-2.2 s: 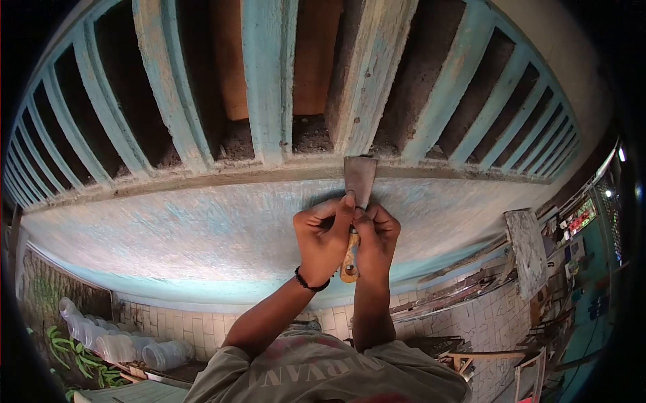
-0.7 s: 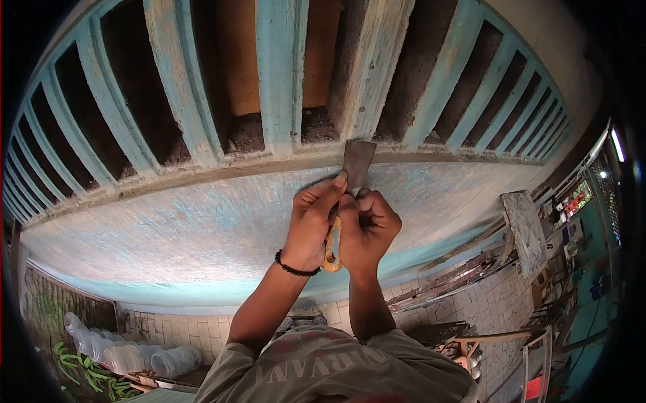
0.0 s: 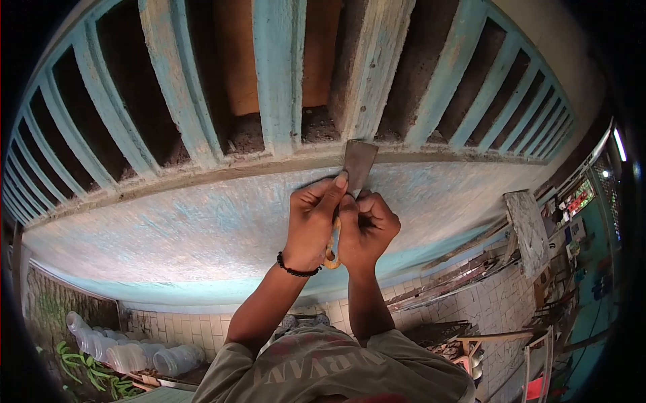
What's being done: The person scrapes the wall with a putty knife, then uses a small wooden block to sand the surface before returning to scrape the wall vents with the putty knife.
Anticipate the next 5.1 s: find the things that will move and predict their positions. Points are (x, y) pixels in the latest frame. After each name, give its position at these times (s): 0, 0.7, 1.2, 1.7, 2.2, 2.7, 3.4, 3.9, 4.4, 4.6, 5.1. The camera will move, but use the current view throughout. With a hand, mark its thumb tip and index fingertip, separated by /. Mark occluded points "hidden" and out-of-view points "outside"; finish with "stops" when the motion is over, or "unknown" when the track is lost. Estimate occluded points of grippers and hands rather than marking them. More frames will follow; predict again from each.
putty knife with yellow handle: (349, 199) (353, 195) (350, 197) (352, 196) (358, 182) (357, 180) (360, 173) (357, 167) (358, 167) (357, 165) (362, 158)
left hand: (342, 179)/(347, 204) (345, 174)/(350, 203) (342, 177)/(346, 205) (345, 175)/(350, 202) (348, 163)/(357, 193) (347, 158)/(357, 185) (351, 147)/(362, 177) (350, 141)/(360, 167) (351, 137)/(361, 166) (351, 138)/(357, 166) (358, 132)/(364, 160)
right hand: (347, 198)/(352, 219) (349, 195)/(355, 214) (348, 195)/(352, 217) (348, 196)/(353, 212) (355, 182)/(358, 199) (355, 178)/(358, 200) (358, 170)/(362, 195) (357, 162)/(360, 189) (356, 162)/(361, 186) (356, 160)/(359, 185) (364, 153)/(365, 181)

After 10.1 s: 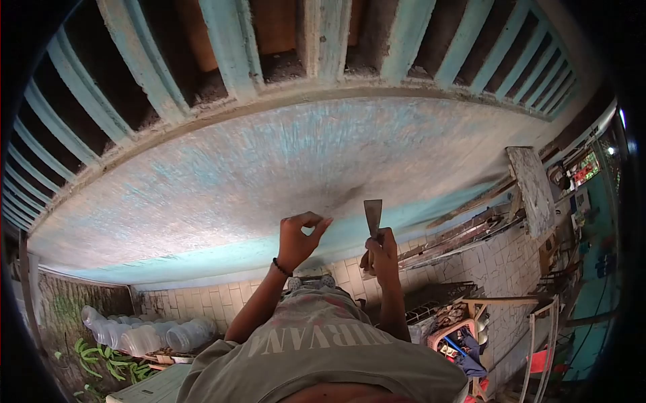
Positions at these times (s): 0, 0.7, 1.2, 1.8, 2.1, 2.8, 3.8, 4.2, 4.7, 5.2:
putty knife with yellow handle: (373, 234) (327, 214) (298, 183) (352, 173) (420, 175) (397, 93) (329, 78) (331, 74) (322, 75) (287, 76)
left hand: (327, 221)/(323, 218) (296, 228)/(288, 215) (303, 193)/(291, 176) (355, 189)/(350, 160) (405, 211)/(402, 160) (333, 230)/(335, 198) (299, 249)/(299, 229) (308, 252)/(307, 233) (302, 232)/(299, 205) (299, 238)/(296, 217)
right hand: (370, 236)/(373, 237) (331, 220)/(342, 206) (314, 213)/(319, 195) (360, 200)/(379, 177) (450, 195)/(457, 179) (381, 102)/(385, 83) (325, 81)/(312, 57) (335, 85)/(322, 58) (316, 93)/(310, 67) (279, 98)/(271, 61)

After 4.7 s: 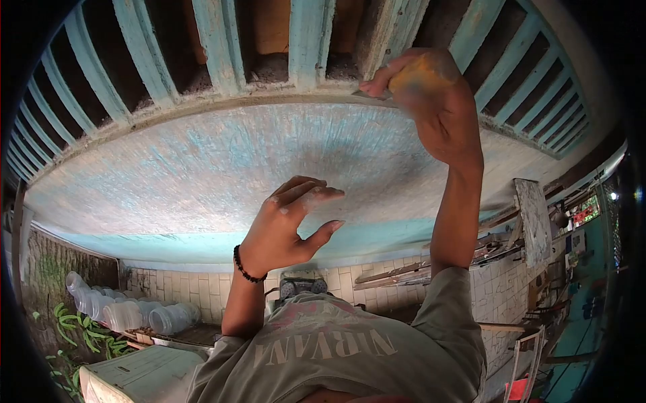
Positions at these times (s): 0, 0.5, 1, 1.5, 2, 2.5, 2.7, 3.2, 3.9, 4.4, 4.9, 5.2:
putty knife with yellow handle: (402, 85) (379, 77) (358, 77) (353, 81) (323, 70) (275, 61) (266, 64) (243, 66) (209, 65) (183, 66) (156, 85) (142, 84)
left hand: (337, 224)/(340, 197) (333, 229)/(334, 209) (329, 232)/(332, 212) (329, 236)/(331, 215) (327, 238)/(329, 218) (320, 242)/(319, 224) (315, 242)/(312, 224) (311, 242)/(307, 226) (305, 241)/(302, 224) (297, 241)/(293, 226) (283, 242)/(279, 226) (276, 242)/(271, 225)
right hand: (395, 98)/(392, 75) (369, 94)/(365, 60) (343, 98)/(338, 59) (341, 105)/(333, 68) (300, 108)/(300, 61) (258, 94)/(251, 55) (254, 92)/(239, 62) (227, 85)/(225, 52) (197, 90)/(197, 57) (175, 98)/(166, 70) (141, 104)/(144, 73) (125, 103)/(130, 70)

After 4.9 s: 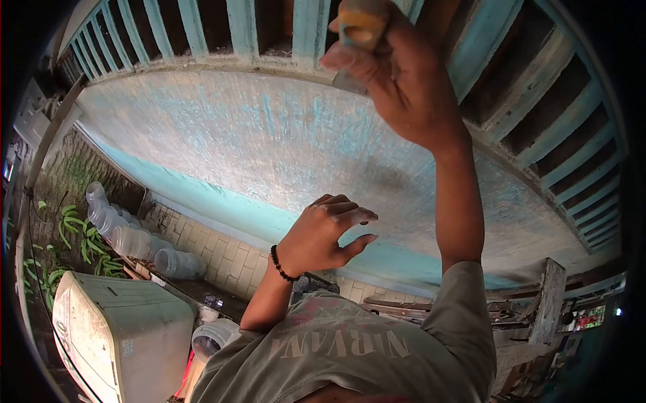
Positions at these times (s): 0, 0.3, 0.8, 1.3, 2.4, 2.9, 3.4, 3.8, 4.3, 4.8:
putty knife with yellow handle: (358, 45) (341, 34) (344, 38) (330, 48) (254, 42) (222, 54) (254, 47) (407, 143) (475, 187) (446, 170)
left hand: (370, 237)/(373, 221) (363, 235)/(365, 218) (350, 228)/(353, 210) (338, 201)/(342, 161) (334, 209)/(335, 175) (327, 207)/(328, 183) (322, 207)/(321, 185) (348, 207)/(351, 187) (453, 174)/(451, 174) (449, 153)/(443, 168)
right hand: (340, 52)/(343, 27) (321, 40)/(325, 14) (326, 38)/(324, 10) (318, 56)/(312, 29) (222, 41)/(229, 19) (189, 39)/(187, 18) (239, 53)/(237, 21) (407, 155)/(430, 133) (476, 215)/(479, 213) (444, 183)/(449, 168)

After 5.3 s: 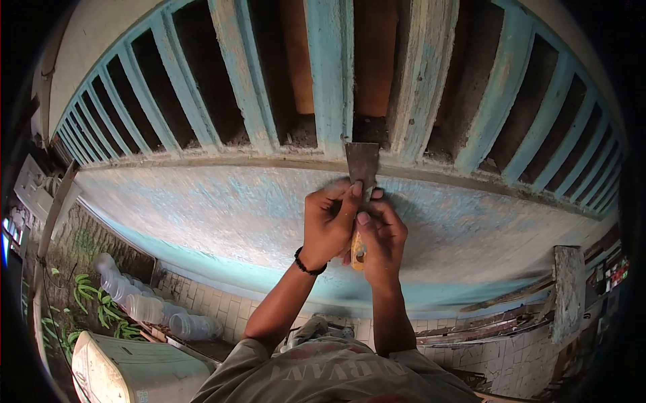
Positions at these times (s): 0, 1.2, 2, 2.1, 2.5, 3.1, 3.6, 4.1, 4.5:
putty knife with yellow handle: (361, 206) (349, 202) (339, 192) (338, 187) (343, 192) (338, 188) (337, 176) (336, 177) (335, 165)
left hand: (357, 186)/(372, 196) (344, 180)/(352, 207) (334, 167)/(342, 195) (332, 162)/(340, 191) (336, 166)/(342, 196) (332, 159)/(341, 187) (329, 146)/(338, 179) (329, 144)/(337, 176) (330, 129)/(337, 166)
right hand: (361, 215)/(360, 205) (352, 204)/(354, 217) (342, 188)/(346, 207) (340, 187)/(344, 207) (346, 187)/(350, 207) (340, 179)/(343, 200) (338, 170)/(346, 196) (336, 169)/(342, 192) (337, 156)/(342, 181)

